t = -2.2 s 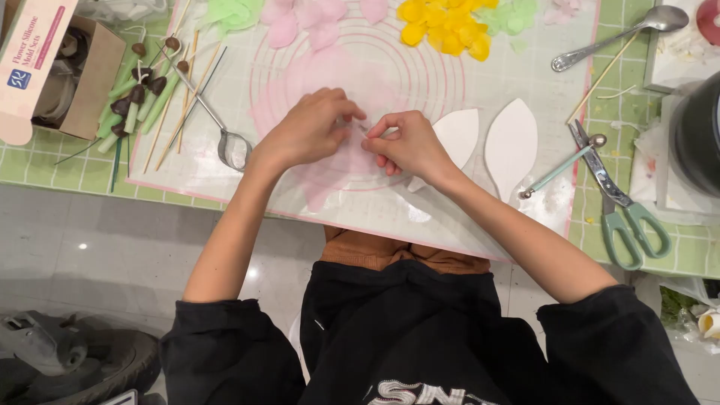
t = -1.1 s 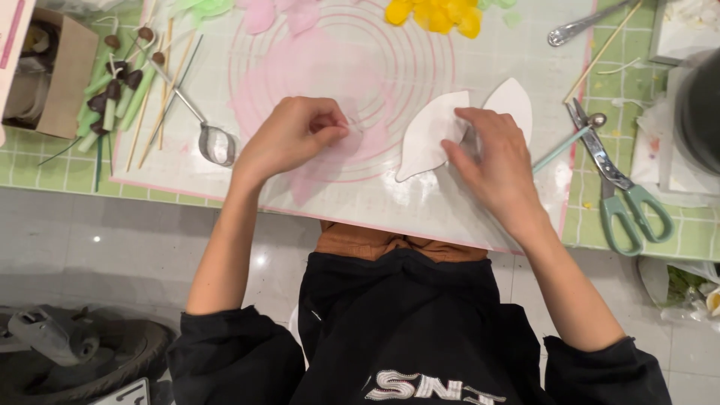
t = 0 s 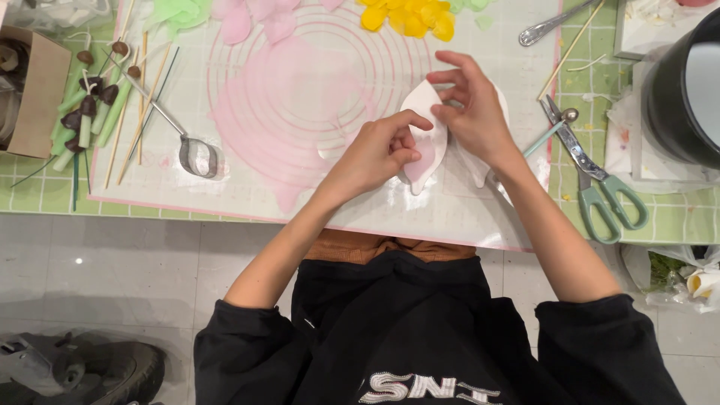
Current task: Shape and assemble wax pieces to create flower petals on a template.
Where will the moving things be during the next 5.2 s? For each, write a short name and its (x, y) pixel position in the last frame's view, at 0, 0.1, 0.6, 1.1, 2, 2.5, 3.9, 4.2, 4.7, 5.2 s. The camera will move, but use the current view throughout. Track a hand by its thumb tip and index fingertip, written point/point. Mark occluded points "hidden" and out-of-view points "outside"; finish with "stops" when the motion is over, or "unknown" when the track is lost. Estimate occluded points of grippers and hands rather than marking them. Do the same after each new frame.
white leaf-shaped silicone mold half: (488, 129) (488, 129) (488, 129) (488, 129) (527, 112) (437, 132) (431, 138) (429, 131) (423, 133) (423, 129)
left hand: (416, 155)/(428, 132) (418, 156)/(427, 133) (415, 164)/(432, 129) (416, 162)/(417, 147) (419, 174)/(417, 148) (417, 135)/(415, 104) (418, 153)/(411, 124) (419, 206)/(421, 191) (405, 203)/(408, 196) (406, 186)/(427, 163)
right hand: (434, 108)/(440, 53) (433, 112)/(435, 64) (438, 149)/(438, 118) (433, 168)/(436, 133) (560, 115)/(539, 110) (460, 156)/(448, 154) (446, 163)/(460, 174) (444, 188)/(437, 171) (429, 205)/(428, 182) (430, 187)/(430, 175)

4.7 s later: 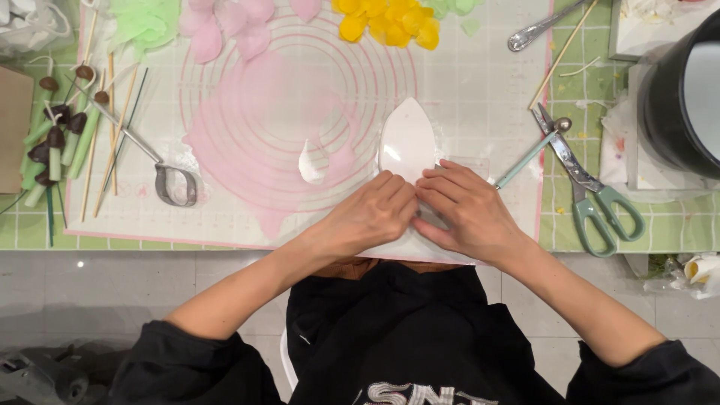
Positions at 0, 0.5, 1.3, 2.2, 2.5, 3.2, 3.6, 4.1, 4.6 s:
left hand: (394, 214)/(396, 207) (394, 195)/(415, 173) (398, 184)/(408, 173) (402, 183)/(406, 168) (392, 176)/(401, 173) (388, 169)/(397, 167) (393, 176)/(404, 155) (391, 164)/(398, 161) (394, 162)/(405, 153)
right hand: (419, 215)/(417, 192) (420, 195)/(419, 183) (419, 188)/(423, 172) (426, 179)/(423, 165) (426, 190)/(424, 160) (428, 185)/(424, 159) (441, 165)/(426, 153) (433, 174)/(422, 153) (440, 163)/(423, 151)

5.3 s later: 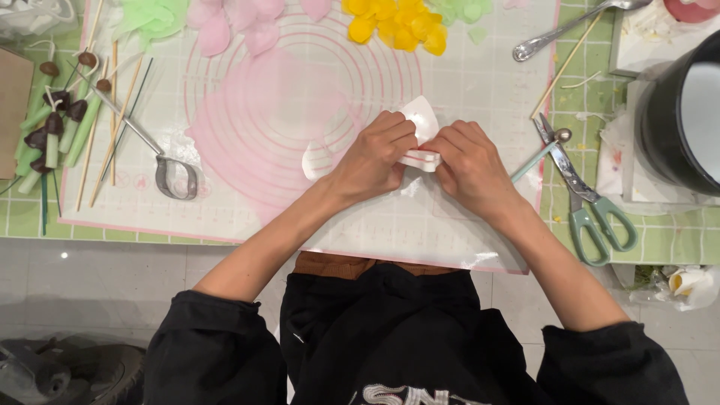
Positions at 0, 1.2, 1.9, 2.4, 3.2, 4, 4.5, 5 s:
pink wax petal: hidden hidden hidden hidden hidden (504, 158) (514, 199) (591, 195)
white leaf-shaped silicone mold half: (421, 149) (422, 132) (409, 160) (430, 165) stops
white leaf-shaped silicone mold half: (420, 130) (420, 123) (410, 133) (415, 128) (425, 114) (419, 136) (436, 130) (436, 130)
left hand: (394, 158)/(407, 154) (410, 159)/(413, 142) (409, 190)/(412, 172) (392, 177)/(399, 174) (401, 120)/(414, 112) (426, 165)/(436, 151) (529, 189)/(521, 177) (532, 160)/(527, 143)
right hand: (443, 162)/(428, 148) (419, 153)/(432, 141) (423, 169)/(418, 146) (433, 169)/(444, 115) (425, 156)/(415, 130) (522, 171)/(503, 149) (552, 152)/(494, 127) (635, 169)/(617, 126)

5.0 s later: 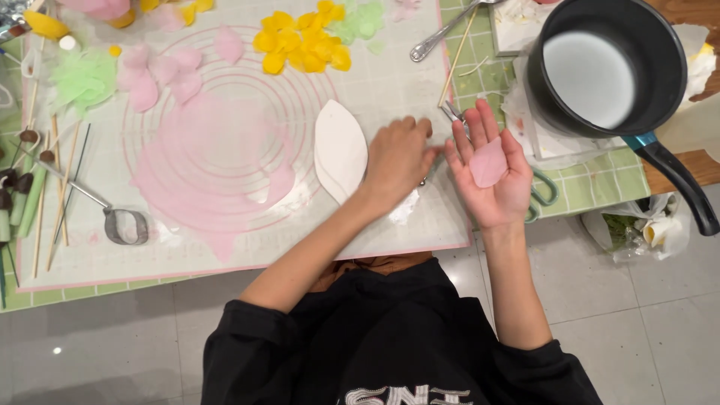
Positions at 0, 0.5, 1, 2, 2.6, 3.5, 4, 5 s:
pink wax petal: (488, 163) (497, 158) (438, 149) (429, 152) (422, 149) (419, 149) (422, 147) (422, 158)
ball tool with mint handle: (439, 161) (433, 127) (408, 168) (399, 164) (389, 161) (374, 163) (387, 173) (388, 161)
left hand: (435, 148)/(426, 135) (424, 131)/(416, 132) (406, 174)/(396, 169) (399, 171)/(388, 162) (384, 163)/(379, 160) (373, 172)/(366, 169) (383, 180)/(381, 165) (385, 163)/(378, 165)
right hand: (511, 132)/(487, 102) (537, 116)/(502, 104) (487, 94)/(416, 109) (480, 102)/(405, 121) (473, 102)/(408, 110) (453, 106)/(407, 120) (463, 104)/(413, 115) (468, 107)/(403, 123)

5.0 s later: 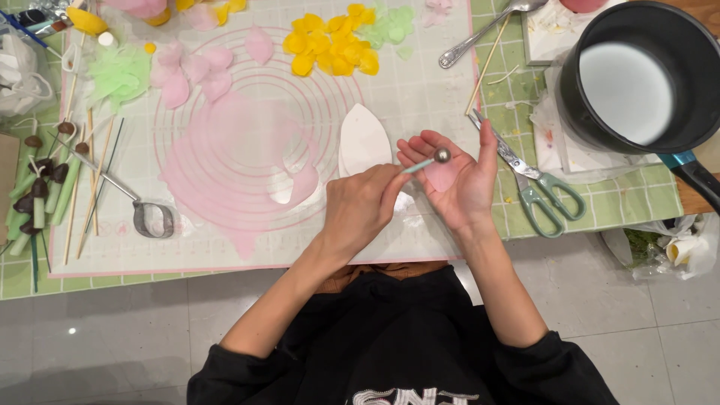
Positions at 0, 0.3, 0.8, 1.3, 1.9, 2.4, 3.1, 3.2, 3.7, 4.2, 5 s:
pink wax petal: (442, 171) (449, 161) (474, 160) (501, 170) (438, 177) (404, 180) (386, 187) (384, 189) (377, 167) (163, 51) hidden
ball tool with mint handle: (407, 171) (406, 192) (402, 172) (439, 164) (437, 164) (434, 163) (434, 163) (434, 163) (434, 163) (424, 178) (464, 128)
left hand: (405, 175)/(398, 176) (394, 196)/(400, 191) (408, 183)/(399, 183) (439, 177)/(440, 164) (431, 158)/(429, 148) (384, 164)/(394, 154) (365, 169)/(373, 157) (365, 170)/(370, 166) (367, 172)/(361, 167) (162, 46)/(158, 60) (333, 157)/(337, 148)
right hand: (494, 122)/(425, 135) (499, 122)/(435, 132) (513, 123)/(464, 128) (537, 139)/(496, 124) (463, 136)/(417, 129) (410, 179)/(392, 176) (390, 186)/(374, 185) (390, 183)/(374, 185) (389, 163)/(376, 154) (426, 188)/(418, 173) (404, 165)/(404, 141)

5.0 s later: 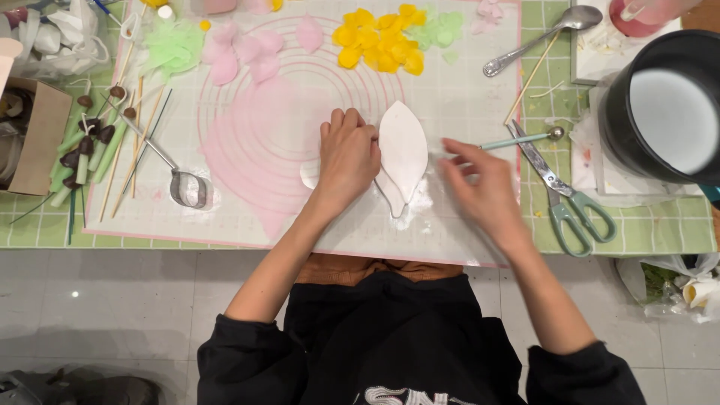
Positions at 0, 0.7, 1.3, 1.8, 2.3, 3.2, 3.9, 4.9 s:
white leaf-shaped silicone mold half: (393, 177) (413, 152) (373, 141) (357, 149) stops
white leaf-shaped silicone mold half: (404, 151) (435, 153) (422, 160) (392, 169) stops
metal petal cutter: (189, 189) (189, 189) (189, 189) (187, 193) (268, 189) (277, 210) (284, 213) (283, 208)
left hand: (372, 147)/(377, 140) (421, 141)/(420, 104) (364, 133)/(357, 109) (198, 198)/(158, 175) (278, 206)/(246, 166) (287, 235)/(256, 193) (290, 232)/(267, 199) (283, 230)/(272, 183)
right hand: (442, 163)/(444, 141) (454, 147)/(440, 140) (448, 166)/(456, 142) (409, 144)/(408, 131) (351, 150)/(338, 133) (300, 208)/(280, 174) (296, 224)/(277, 193) (321, 219)/(290, 211)

